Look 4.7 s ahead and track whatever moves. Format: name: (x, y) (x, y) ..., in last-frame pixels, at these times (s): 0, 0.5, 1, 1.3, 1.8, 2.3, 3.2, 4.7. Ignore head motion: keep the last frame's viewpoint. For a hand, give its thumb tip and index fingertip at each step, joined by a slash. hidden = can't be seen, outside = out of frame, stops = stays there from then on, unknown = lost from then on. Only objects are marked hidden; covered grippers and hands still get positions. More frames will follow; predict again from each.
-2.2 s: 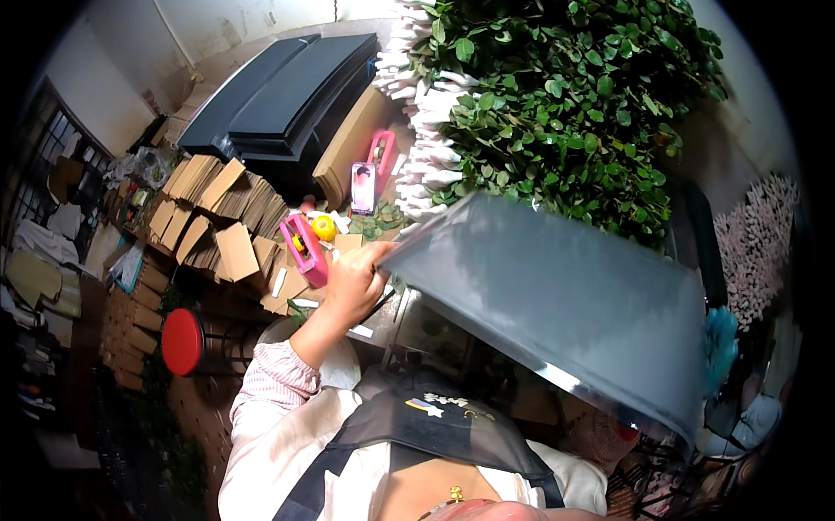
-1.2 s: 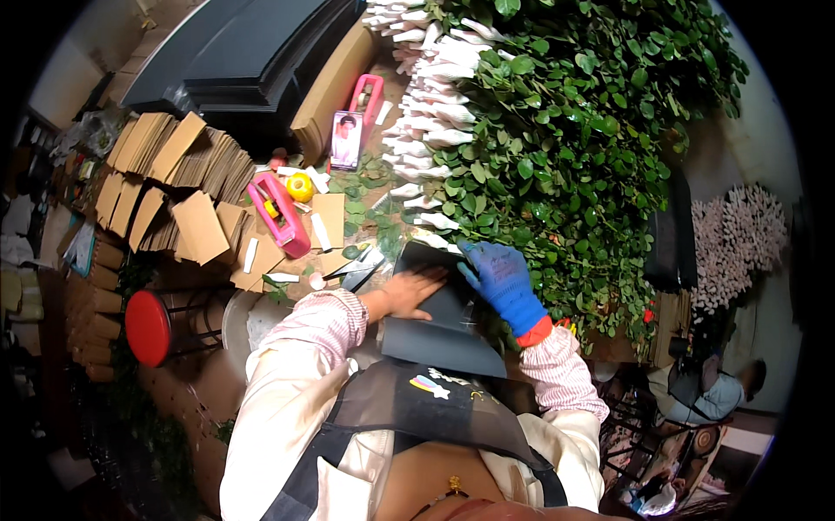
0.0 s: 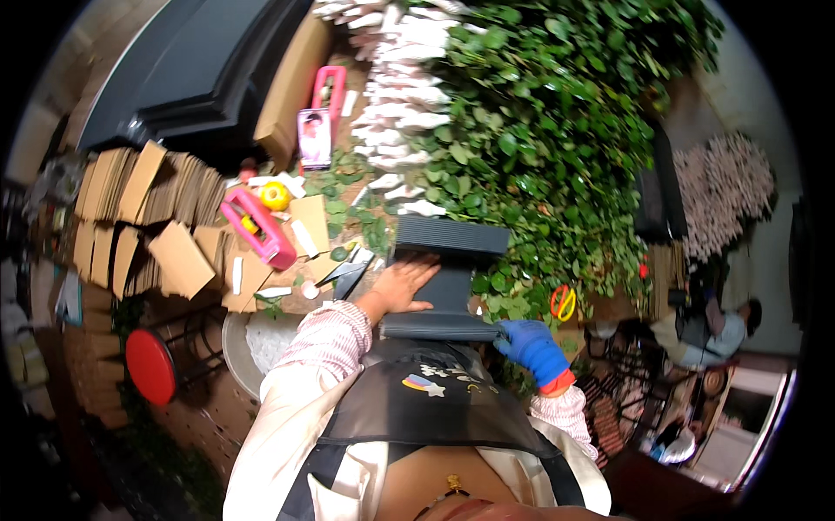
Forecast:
dark corrugated wrapping sheet: (446, 284) (451, 271) (451, 275) (445, 269) (445, 275) (457, 262) (448, 292) (436, 285)
small brown cardboard piece: (308, 225) (308, 225) (308, 225) (308, 225) (308, 225) (299, 229) (422, 285) (413, 289)
white foam net sleeve: (304, 238) (304, 238) (304, 238) (312, 245) (328, 259) hidden hidden hidden
left hand: (432, 306)/(437, 264) (430, 306)/(438, 273) (414, 311)/(425, 283) (409, 310)/(419, 285) (427, 303)/(434, 280) (428, 304)/(436, 282) (423, 301)/(432, 279) (404, 311)/(424, 291)
right hand: (496, 341)/(498, 323) (301, 249)/(306, 212) (310, 227)/(327, 205) (313, 217)/(317, 209) (327, 269)/(334, 254) (314, 254)/(320, 207) (435, 281)/(439, 279) (434, 344)/(435, 326)

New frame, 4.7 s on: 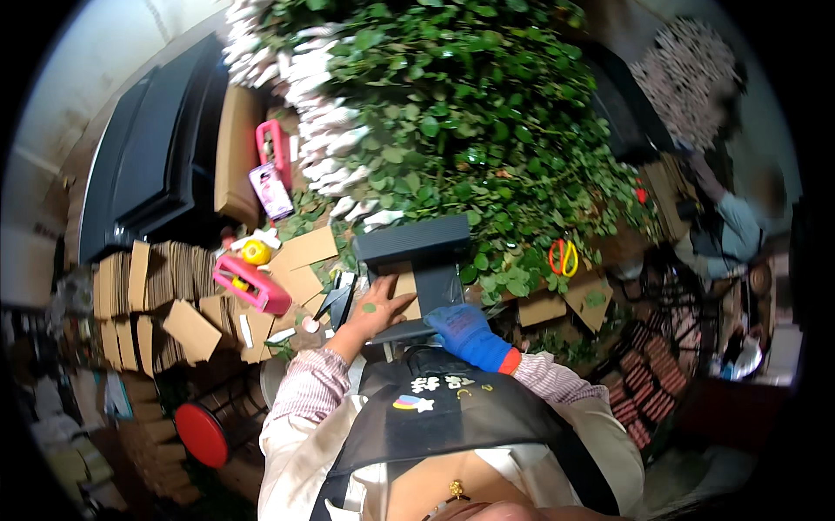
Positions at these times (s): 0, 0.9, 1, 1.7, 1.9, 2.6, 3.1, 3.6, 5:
small brown cardboard piece: (403, 294) (403, 299) (403, 298) (400, 296) (401, 293) (405, 290) (396, 285) (399, 283) (397, 278)
leafy rose with white bud sleeve: hidden hidden hidden (456, 217) (469, 206) (467, 167) (490, 280) (479, 286) (467, 292)
left hand: (403, 318)/(415, 293) (397, 326)/(411, 303) (398, 326)/(411, 302) (401, 326)/(411, 301) (400, 322)/(411, 298) (401, 320)/(411, 297) (401, 324)/(393, 280) (400, 325)/(403, 309) (397, 310)/(400, 295)
right hand: (438, 341)/(434, 323) (487, 247)/(482, 232) (492, 214)/(490, 203) (475, 214)/(471, 206) (492, 206)/(484, 194) (511, 165)/(496, 155) (529, 273)/(512, 266) (500, 253)/(506, 244) (547, 204)/(528, 190)

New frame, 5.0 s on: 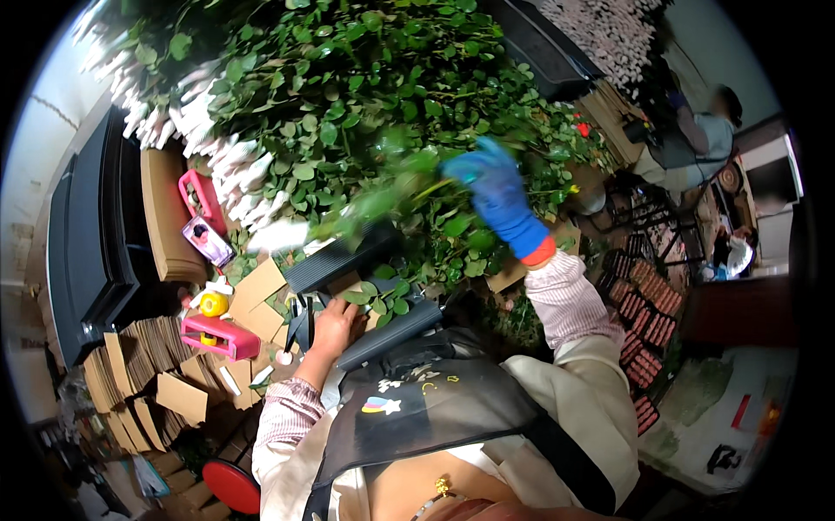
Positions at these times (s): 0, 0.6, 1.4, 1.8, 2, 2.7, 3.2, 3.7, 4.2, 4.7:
leafy rose with white bud sleeve: (411, 189) (450, 192) (450, 192) (430, 183) (410, 162) (396, 148) (422, 190) (422, 190) (422, 190) (431, 183)
leafy rose with white bud sleeve: hidden hidden hidden hidden hidden hidden (411, 170) (429, 266) (437, 271) (436, 276)
left hand: (361, 320)/(359, 304) (360, 317)/(362, 307) (368, 332)/(368, 315) (367, 332)/(361, 309) (367, 334)/(361, 309) (363, 322)/(363, 311) (362, 320)/(359, 308) (360, 318)/(341, 290) (362, 320)/(355, 296) (363, 322)/(356, 298)
right hand: (471, 174)/(445, 167) (475, 259)/(466, 259) (473, 276)/(464, 270) (435, 201)/(435, 193) (416, 181)/(410, 170) (427, 138)/(416, 126) (427, 161)/(412, 143) (458, 260)/(431, 255) (449, 256)/(445, 251) (437, 202)/(439, 190)

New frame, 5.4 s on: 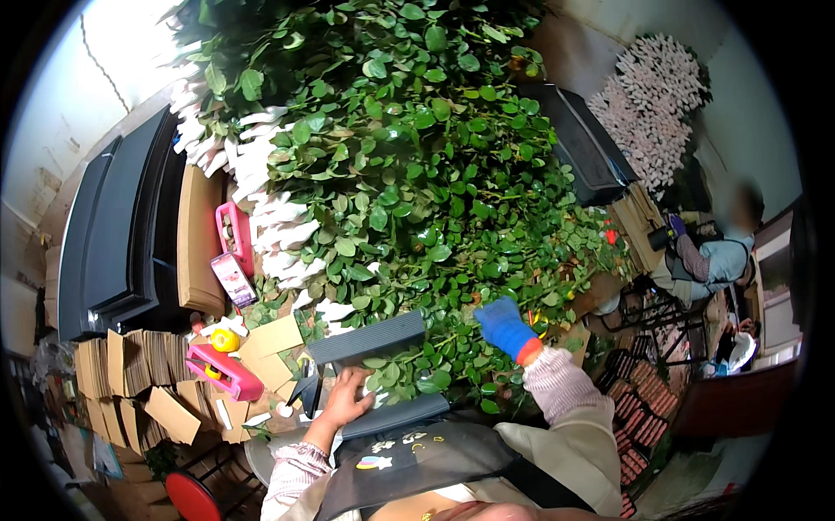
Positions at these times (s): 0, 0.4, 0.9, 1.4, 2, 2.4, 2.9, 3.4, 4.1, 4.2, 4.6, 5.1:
bunch of leafy roses: hidden (383, 90) (386, 78) (394, 173) (422, 151) stops
rose with yellowish leaves: hidden hidden hidden hidden (380, 148) (417, 232) (432, 269) stops
leafy rose with white bud sleeve: hidden hidden hidden hidden hidden hidden (423, 125) (414, 98) (449, 335) (448, 331) (444, 344) (440, 349)
left hand: (373, 396)/(372, 373) (372, 395)/(372, 370) (375, 395)/(375, 372) (371, 394)/(369, 372) (374, 394)/(372, 369) (375, 393)/(373, 370) (374, 392)/(373, 368) (371, 395)/(370, 370) (367, 377)/(357, 360) (365, 378)/(349, 358) (366, 380)/(358, 359) (365, 384)/(353, 365)
right hand: (485, 327)/(481, 318) (469, 292)/(467, 268) (385, 113)/(380, 99) (396, 173)/(393, 150) (402, 136)/(396, 118) (444, 227)/(433, 218) (427, 140)/(425, 130) (457, 80)/(461, 57) (501, 316)/(488, 309) (502, 312)/(489, 305) (490, 322)/(492, 319) (479, 302)/(479, 294)

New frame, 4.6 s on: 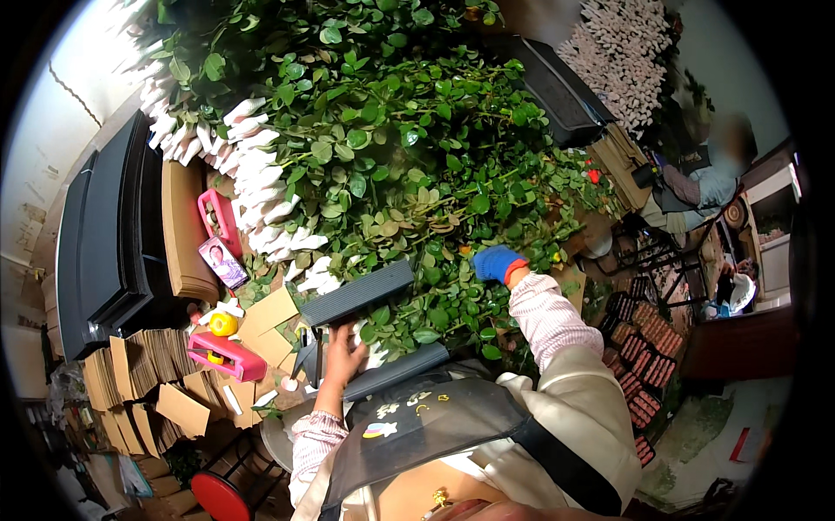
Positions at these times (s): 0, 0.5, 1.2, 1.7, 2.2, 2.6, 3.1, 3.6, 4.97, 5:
dark corrugated wrapping sheet: (378, 331) (380, 334) (378, 336) (372, 335) (366, 340) (365, 342) (365, 337) stops
rose with yellowish leaves: (411, 221) (411, 221) (411, 221) (411, 221) (411, 221) (411, 221) (433, 216) (418, 223) (424, 204) (419, 210)
right hand: (480, 270)/(482, 267) (466, 251)/(466, 243) (513, 266)/(509, 226) (547, 222)/(553, 212) (534, 238)/(537, 226) (544, 238)/(554, 214) (551, 186)/(555, 169) (503, 266)/(498, 254) (473, 215)/(483, 203) (472, 217)/(481, 205)

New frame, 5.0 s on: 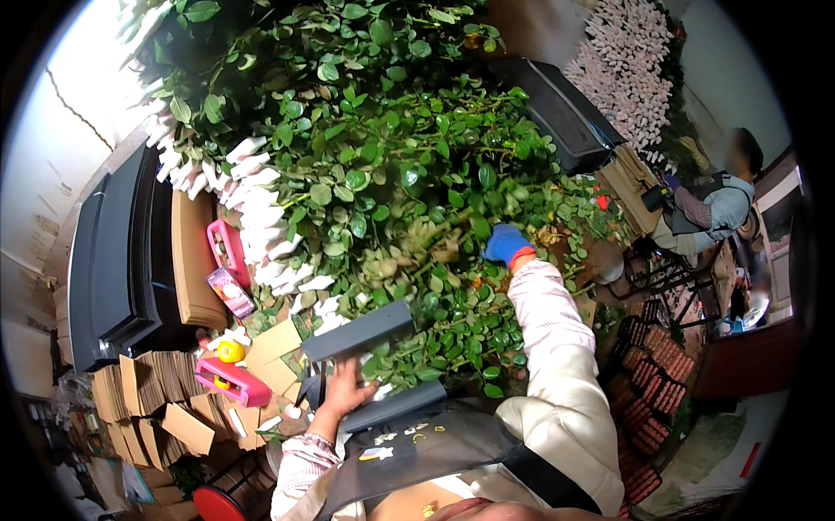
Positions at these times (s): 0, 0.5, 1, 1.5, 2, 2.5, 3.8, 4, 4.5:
dark corrugated wrapping sheet: (376, 367) (382, 366) (385, 363) (393, 356) (396, 352) (395, 353) (393, 361) stops
rose with yellowish leaves: (428, 245) (425, 249) (411, 260) (411, 260) hidden hidden hidden hidden hidden
leafy rose with white bud sleeve: hidden (408, 144) (402, 130) (418, 139) (456, 317) (452, 306) (457, 321) (448, 329) (443, 339)
white foam net sleeve: hidden hidden hidden hidden hidden (311, 368) (311, 368) (314, 366) (323, 386)
left hand: (376, 386)/(357, 358) (382, 387)/(363, 355) (383, 383)/(363, 353) (388, 376)/(369, 350) (387, 378)/(373, 350) (388, 371)/(370, 347) (356, 358)/(357, 359) (326, 365)/(328, 366) (337, 373)/(333, 379)
right hand: (481, 251)/(491, 238) (461, 255)/(468, 228) (420, 148)/(415, 131) (467, 149)/(452, 126) (493, 308)/(472, 300) (408, 351)/(402, 330) (407, 342)/(399, 327) (403, 354)/(397, 332) (398, 368)/(395, 337)

